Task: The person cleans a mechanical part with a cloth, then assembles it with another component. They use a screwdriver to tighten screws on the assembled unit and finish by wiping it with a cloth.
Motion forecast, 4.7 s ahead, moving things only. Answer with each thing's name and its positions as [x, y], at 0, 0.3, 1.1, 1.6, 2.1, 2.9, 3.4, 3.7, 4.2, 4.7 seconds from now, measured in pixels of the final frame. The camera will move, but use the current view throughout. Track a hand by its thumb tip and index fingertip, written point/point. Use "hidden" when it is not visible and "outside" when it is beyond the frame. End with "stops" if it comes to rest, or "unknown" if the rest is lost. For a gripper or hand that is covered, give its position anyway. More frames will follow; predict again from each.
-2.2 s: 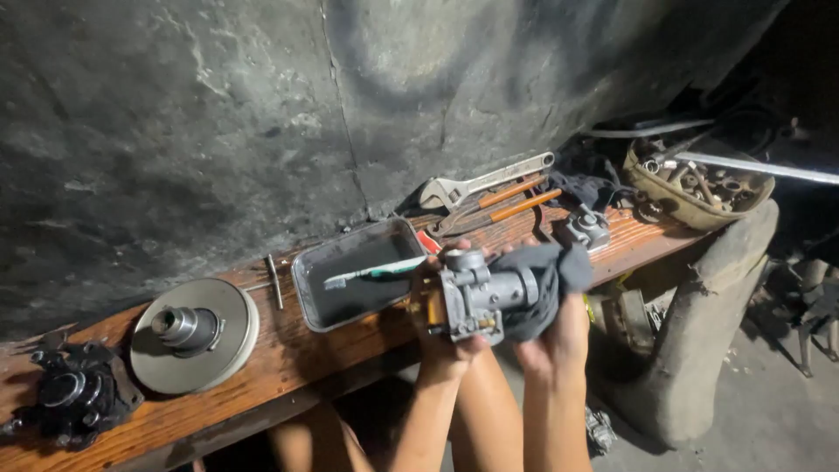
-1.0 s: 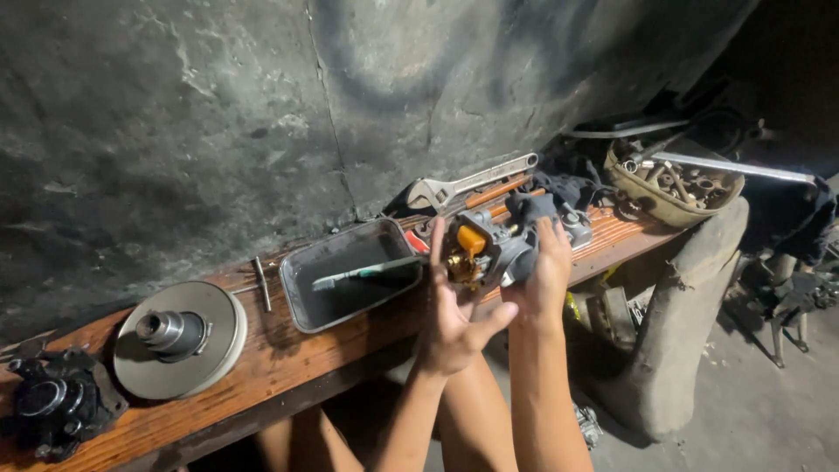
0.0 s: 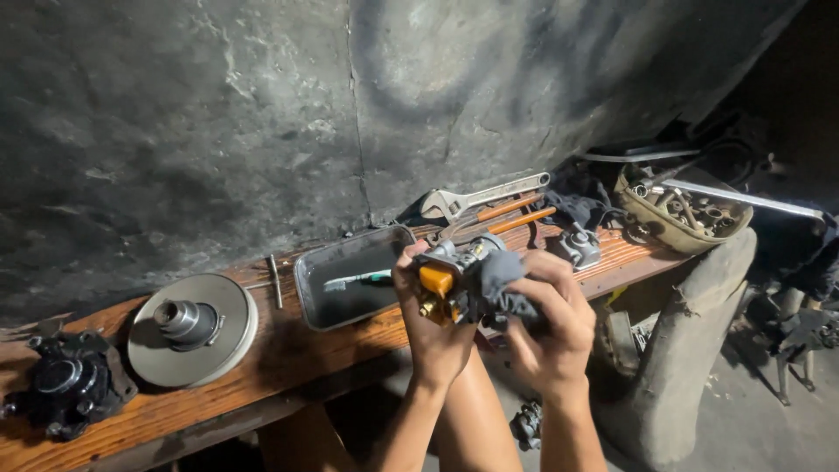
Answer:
silver carburetor body with orange floats: [456, 278] [463, 278] [466, 283] [447, 279] [436, 270] [448, 270] [448, 281] [463, 289] [493, 305] [444, 290]
dark gray cleaning cloth: [503, 285] [520, 300] [515, 308] [585, 267] [490, 299] [554, 304] [494, 302] [521, 326] [583, 242] [546, 259]
left hand: [488, 302]/[423, 252] [486, 298]/[429, 245] [493, 335]/[431, 269] [452, 330]/[394, 255] [471, 333]/[389, 250] [380, 303]/[392, 240] [385, 300]/[407, 251] [400, 301]/[420, 255] [427, 305]/[449, 260] [388, 320]/[390, 265]
right hand: [511, 307]/[512, 285] [498, 340]/[490, 287] [486, 329]/[485, 301] [576, 298]/[597, 263] [493, 326]/[483, 307] [535, 313]/[564, 319] [507, 355]/[496, 304] [544, 334]/[513, 340] [613, 258]/[622, 237] [552, 277]/[554, 266]

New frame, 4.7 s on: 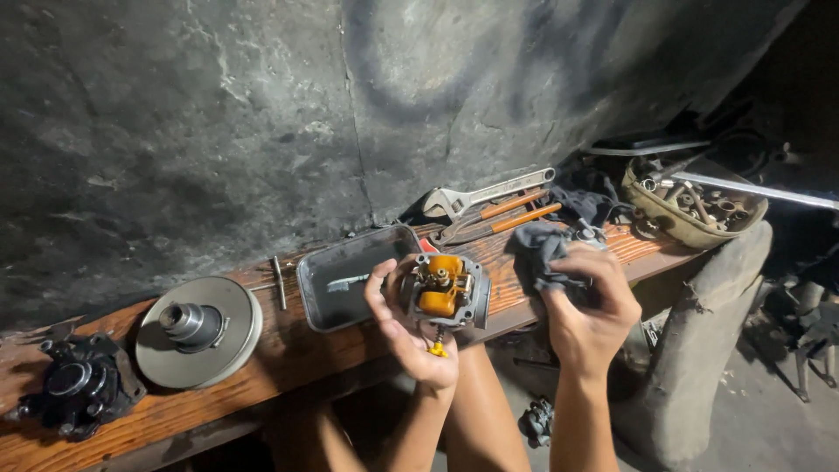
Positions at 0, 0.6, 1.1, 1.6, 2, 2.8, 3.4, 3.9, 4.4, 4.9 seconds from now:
silver carburetor body with orange floats: [443, 291] [458, 294] [442, 282] [426, 281] [432, 274] [492, 262] [488, 262] [447, 253] [459, 252] [486, 276]
dark gray cleaning cloth: [548, 258] [490, 259] [522, 269] [477, 314] [501, 309] [556, 274] [536, 294] [543, 287] [520, 215] [520, 215]
left hand: [386, 323]/[389, 266] [365, 283]/[415, 248] [357, 278]/[414, 248] [370, 308]/[390, 243] [387, 295]/[391, 254] [524, 330]/[450, 228] [497, 292]/[468, 248] [492, 288]/[418, 232] [485, 320]/[428, 228] [485, 345]/[426, 238]
right hand: [554, 276]/[556, 265] [517, 277]/[535, 259] [535, 284]/[540, 277] [426, 367]/[443, 317] [450, 308]/[476, 295] [515, 253]/[525, 257] [520, 289]/[509, 307] [537, 296]/[533, 271] [542, 233]/[499, 204] [478, 313]/[503, 242]

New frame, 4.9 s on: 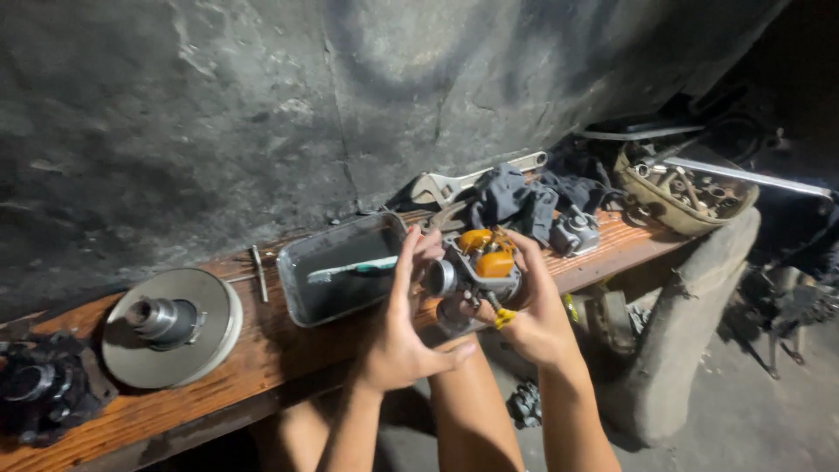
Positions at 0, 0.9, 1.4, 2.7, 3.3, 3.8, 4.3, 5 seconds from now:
silver carburetor body with orange floats: [477, 270] [392, 309] [436, 292] [513, 250] [386, 339] [332, 377] [342, 382] [337, 383]
gray metal carburetor float bowl: [574, 232] [572, 229] [559, 226] [584, 242] [506, 314] [428, 349] [390, 361] [392, 357]
left hand: [476, 343]/[414, 230] [438, 352]/[355, 282] [477, 330]/[397, 268] [556, 287]/[485, 229] [452, 374]/[335, 322] [400, 385]/[289, 380] [413, 385]/[300, 395] [406, 382]/[288, 398]
right hand: [469, 308]/[494, 233] [558, 241]/[579, 198] [537, 235]/[576, 202] [626, 254]/[600, 216] [540, 362]/[519, 259] [459, 334]/[447, 299] [472, 304]/[380, 326] [423, 376]/[400, 287]

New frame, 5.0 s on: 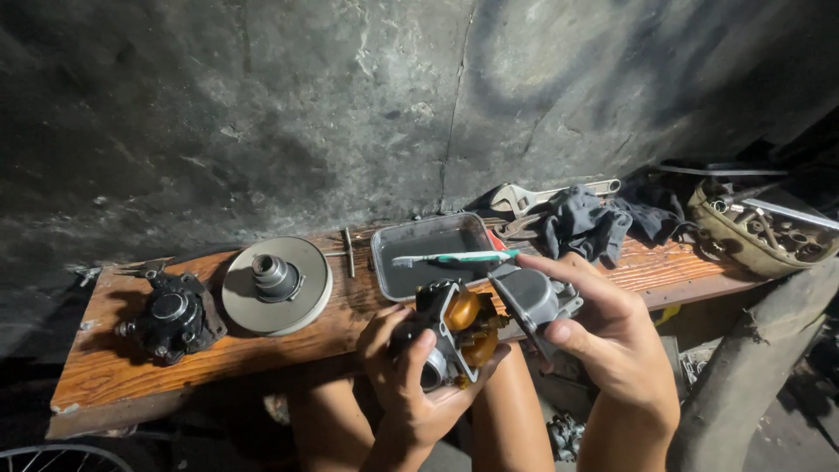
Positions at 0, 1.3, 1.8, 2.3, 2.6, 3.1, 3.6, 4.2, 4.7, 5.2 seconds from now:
silver carburetor body with orange floats: [452, 336] [468, 303] [473, 305] [473, 312] [470, 312] [470, 309] [498, 333] [501, 336] [507, 340] [498, 334]
gray metal carburetor float bowl: [535, 300] [528, 269] [536, 275] [540, 279] [533, 283] [529, 285] [568, 312] [579, 312] [591, 319] [588, 317]
left hand: [504, 350]/[423, 334] [500, 346]/[454, 259] [505, 353]/[460, 265] [498, 349]/[456, 273] [482, 348]/[457, 274] [489, 348]/[457, 275] [522, 372]/[483, 291] [539, 380]/[485, 300] [542, 386]/[479, 304] [531, 374]/[472, 298]
right hand: [549, 327]/[522, 259] [575, 290]/[535, 278] [563, 321]/[551, 308] [551, 322]/[551, 273] [549, 324]/[527, 279] [545, 325]/[524, 285] [568, 356]/[557, 264] [603, 353]/[566, 265] [619, 355]/[579, 272] [605, 345]/[607, 282]

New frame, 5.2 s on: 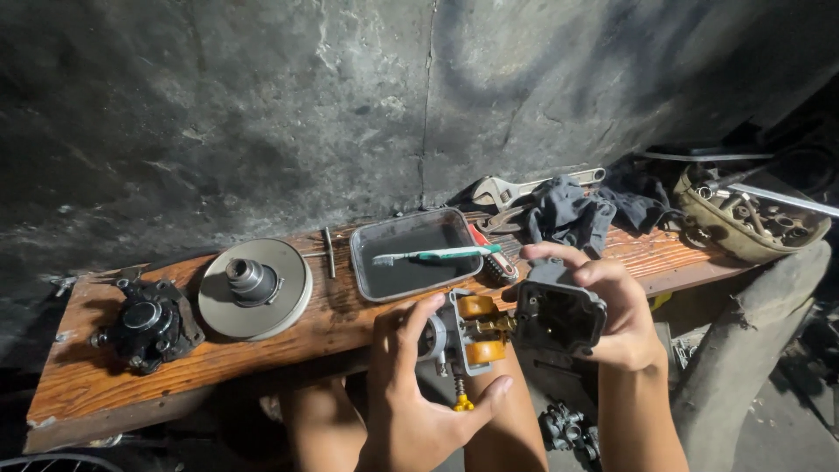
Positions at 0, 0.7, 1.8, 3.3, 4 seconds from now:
silver carburetor body with orange floats: [468, 336] [458, 333] [448, 341] [467, 348] [461, 326]
gray metal carburetor float bowl: [560, 315] [540, 317] [489, 315] [492, 302] [527, 308]
left hand: [503, 376]/[439, 300] [495, 360]/[434, 298] [503, 378]/[466, 286] [428, 336]/[466, 282] [531, 407]/[423, 294]
right hand: [578, 343]/[577, 279] [581, 366]/[549, 277] [467, 333]/[498, 282] [524, 305]/[507, 263] [558, 349]/[543, 283]

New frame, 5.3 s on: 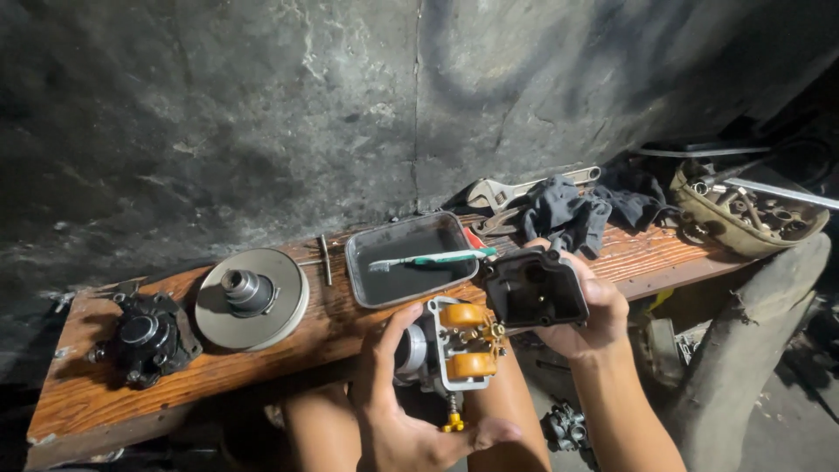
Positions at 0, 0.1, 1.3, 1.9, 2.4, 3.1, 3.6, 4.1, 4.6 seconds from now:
silver carburetor body with orange floats: [454, 345] [456, 331] [391, 217] [387, 226] [383, 231] [374, 226] [368, 222] [370, 220] [365, 209]
gray metal carburetor float bowl: [536, 288] [538, 281] [448, 179] [476, 164] [469, 165] [462, 181] [463, 179] [463, 174] [454, 176]
left hand: [516, 433]/[416, 307] [508, 416]/[414, 294] [411, 251]/[368, 189] [412, 277]/[357, 199] [416, 298]/[347, 209] [420, 274]/[335, 200] [408, 283]/[331, 203] [405, 283]/[350, 205] [417, 250]/[323, 199]
right hand: [585, 289]/[524, 253] [579, 273]/[529, 250] [472, 201]/[450, 143] [474, 198]/[487, 128] [461, 210]/[488, 128] [477, 220]/[488, 150] [480, 219]/[487, 149] [482, 217]/[491, 147] [475, 206]/[479, 149]

